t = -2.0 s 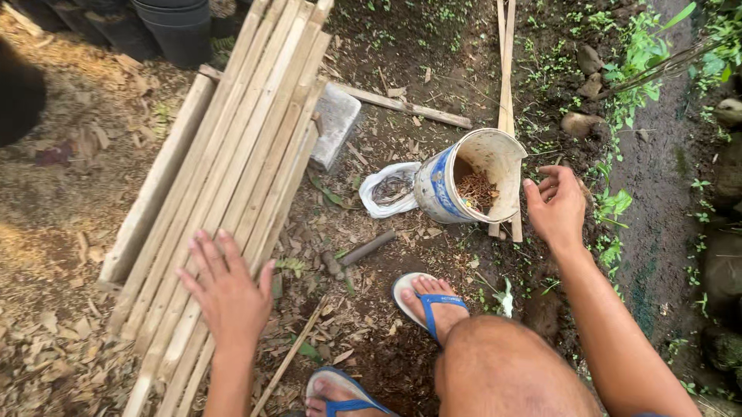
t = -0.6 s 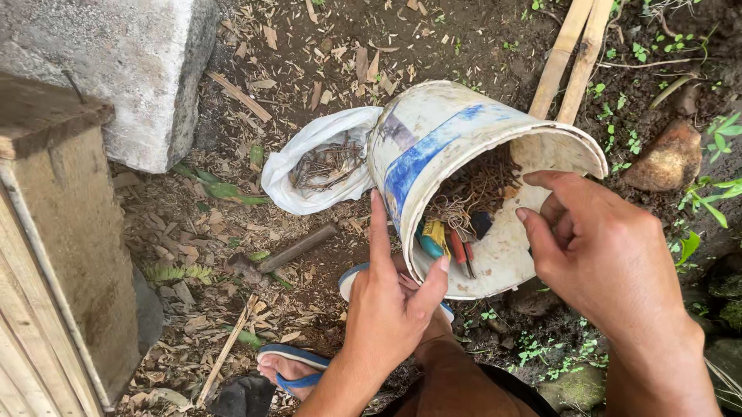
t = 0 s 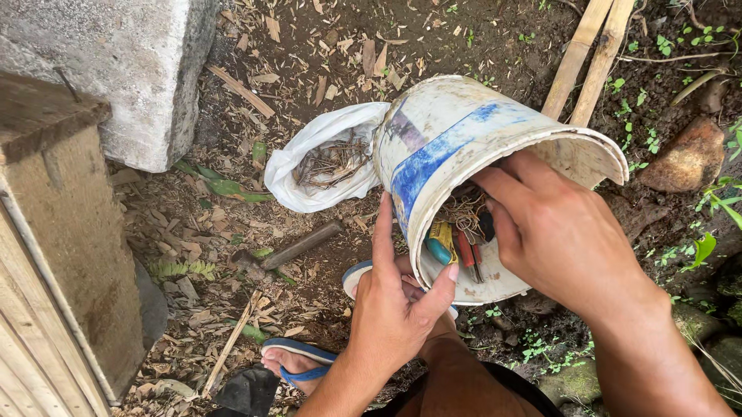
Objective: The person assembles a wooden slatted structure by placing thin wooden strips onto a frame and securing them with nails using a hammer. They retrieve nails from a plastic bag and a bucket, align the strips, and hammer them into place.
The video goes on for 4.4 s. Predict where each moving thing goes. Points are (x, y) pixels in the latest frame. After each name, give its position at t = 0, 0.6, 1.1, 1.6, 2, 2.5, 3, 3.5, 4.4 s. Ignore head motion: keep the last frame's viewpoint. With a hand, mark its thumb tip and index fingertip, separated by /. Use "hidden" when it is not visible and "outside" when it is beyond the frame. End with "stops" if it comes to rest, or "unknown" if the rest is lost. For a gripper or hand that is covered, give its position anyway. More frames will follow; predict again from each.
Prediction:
white plastic bucket with blue label: (487, 185) (484, 185) (484, 181) (443, 155) (453, 155) (464, 153) (466, 152) (463, 156) (455, 154)
left hand: (451, 273)/(377, 198) (440, 273)/(376, 204) (441, 294)/(398, 215) (421, 265)/(424, 222) (425, 272)/(406, 213) (434, 268)/(375, 206) (435, 265)/(374, 206) (433, 275)/(380, 211) (427, 273)/(436, 259)
right hand: (494, 207)/(480, 177) (474, 216)/(464, 207) (482, 236)/(461, 215) (461, 234)/(443, 208) (424, 200)/(424, 175) (470, 165)/(469, 145) (466, 186)/(479, 163) (457, 264)/(443, 222) (442, 267)/(444, 214)

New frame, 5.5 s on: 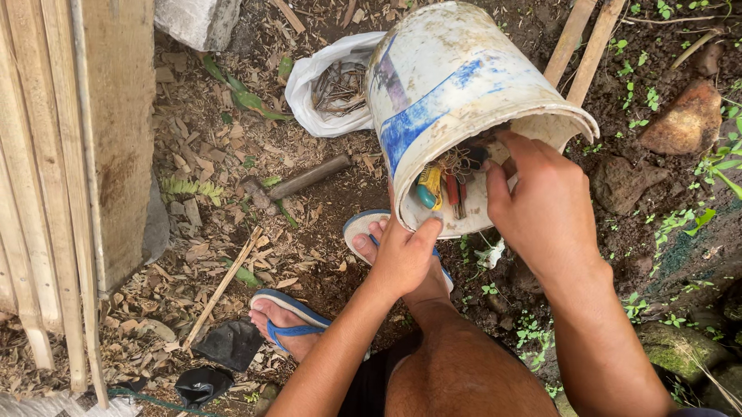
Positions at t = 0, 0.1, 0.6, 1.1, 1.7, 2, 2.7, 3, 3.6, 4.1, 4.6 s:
white plastic bucket with blue label: (470, 116) (470, 115) (475, 111) (477, 110) (473, 110) (475, 108) (479, 110) stops
left hand: (434, 220)/(426, 181) (435, 219)/(422, 174) (441, 220)/(403, 163) (444, 220)/(402, 157) (441, 211)/(414, 154) (441, 215)/(402, 151) (443, 218)/(402, 150) (442, 217)/(399, 148) stops
right hand: (492, 165)/(500, 131) (499, 164)/(508, 130) (503, 133)/(508, 121) (493, 134)/(497, 126) (513, 155)/(511, 143) (494, 131)/(503, 125) (466, 121)/(470, 109) (473, 118)/(474, 102) (504, 113)/(503, 97) (478, 133)/(480, 119) (491, 131)/(493, 127)

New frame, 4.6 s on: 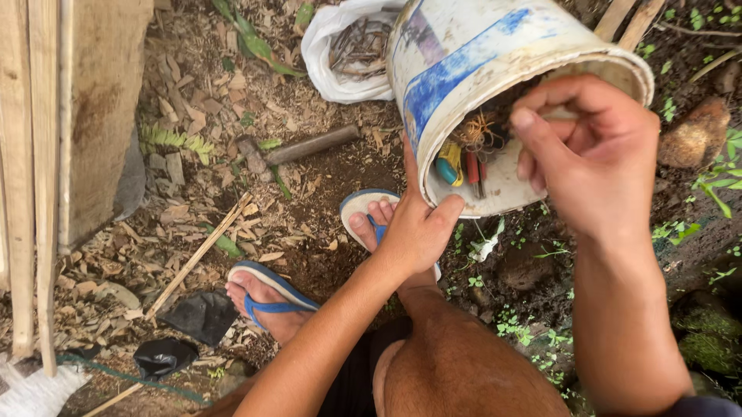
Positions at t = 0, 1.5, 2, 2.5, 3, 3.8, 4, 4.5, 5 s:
left hand: (455, 200)/(409, 127) (453, 204)/(415, 131) (457, 205)/(414, 133) (459, 204)/(411, 134) (458, 205)/(411, 133) (457, 205)/(415, 133) (455, 208)/(411, 135) (452, 208)/(414, 141) (449, 210)/(433, 161)
right hand: (524, 115)/(527, 111) (527, 138)/(513, 110) (512, 119)/(511, 113) (511, 118)/(508, 110) (514, 120)/(510, 122) (501, 136)/(491, 126) (497, 147)/(485, 140) (483, 150)/(480, 147) (483, 148)/(484, 142)

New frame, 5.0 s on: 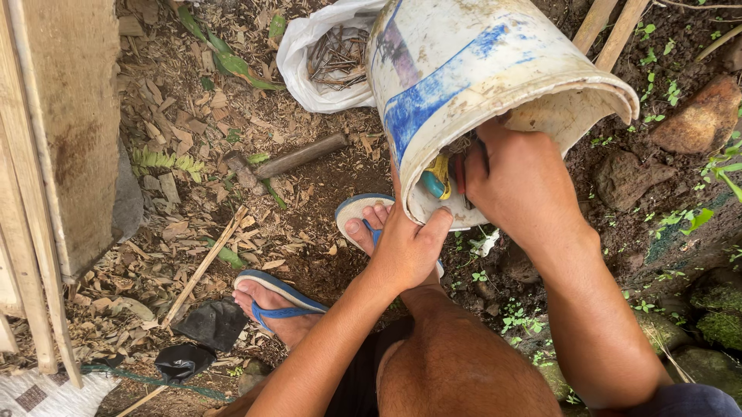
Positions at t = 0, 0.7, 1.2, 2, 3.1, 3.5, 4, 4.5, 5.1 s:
white plastic bucket with blue label: (490, 97) (474, 108) (472, 111) (477, 112) (479, 115) (480, 113) (480, 114) (487, 111) (490, 112)
left hand: (443, 212)/(425, 162) (432, 218)/(440, 212) (428, 224)/(438, 219) (431, 224)/(436, 212) (429, 228)/(436, 223) (430, 228)/(435, 225) (430, 229)/(435, 215) (436, 226)/(438, 209) (439, 224)/(439, 212)
right hand: (472, 149)/(474, 142) (458, 174)/(464, 152) (451, 179)/(460, 148) (460, 174)/(474, 182) (457, 189)/(459, 175) (459, 186)/(460, 171) (452, 184)/(464, 191) (470, 150)/(478, 154) (479, 168)/(491, 166)

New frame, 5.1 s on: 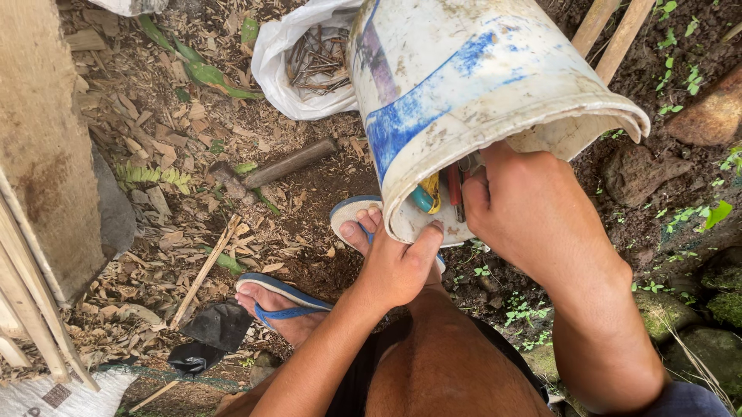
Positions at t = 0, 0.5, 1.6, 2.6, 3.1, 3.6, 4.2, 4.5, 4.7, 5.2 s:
left hand: (435, 229)/(435, 214) (437, 228)/(430, 190) (435, 227)/(436, 214) (430, 225)/(434, 218) (429, 226)/(435, 221) (432, 228)/(437, 216) (432, 228)/(436, 218) (433, 228)/(436, 219) (436, 228)/(436, 214) (438, 229)/(432, 203)
right hand: (474, 174)/(488, 170) (472, 165)/(483, 165) (458, 156)/(467, 152) (452, 161)/(463, 158) (448, 165)/(463, 163) (466, 179)/(477, 165) (454, 152)/(468, 159) (458, 164)/(474, 165) (457, 172)/(470, 167) (465, 177)/(488, 176)

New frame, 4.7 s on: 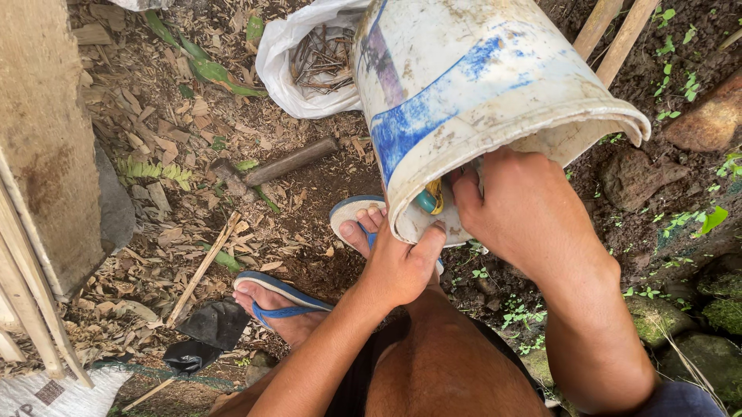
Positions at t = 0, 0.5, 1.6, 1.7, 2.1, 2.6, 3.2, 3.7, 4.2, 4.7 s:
white plastic bucket with blue label: (489, 108) (491, 110) (491, 113) (489, 113) (491, 110) (485, 93) (482, 88) (490, 78) (481, 58) (480, 66)
bunch of red, yellow and teal utility knives: (431, 197) (431, 197) (431, 197) (431, 197) (431, 197) (431, 197) (450, 226) (446, 226) (703, 146) outside
left hand: (437, 228)/(437, 215) (439, 229)/(433, 203) (435, 232)/(437, 213) (437, 231)/(437, 210) (437, 227)/(435, 197) (436, 212)/(421, 158) (435, 204)/(384, 124) (433, 184)/(381, 109) (434, 155)/(391, 87) (428, 163)/(403, 91)
right hand: (459, 172)/(472, 168) (466, 178)/(489, 177) (461, 208)/(467, 184) (466, 198)/(479, 180) (476, 180)/(467, 175) (453, 165)/(422, 159) (460, 169)/(422, 174) (461, 163)/(442, 169) (659, 94)/(676, 65) outside

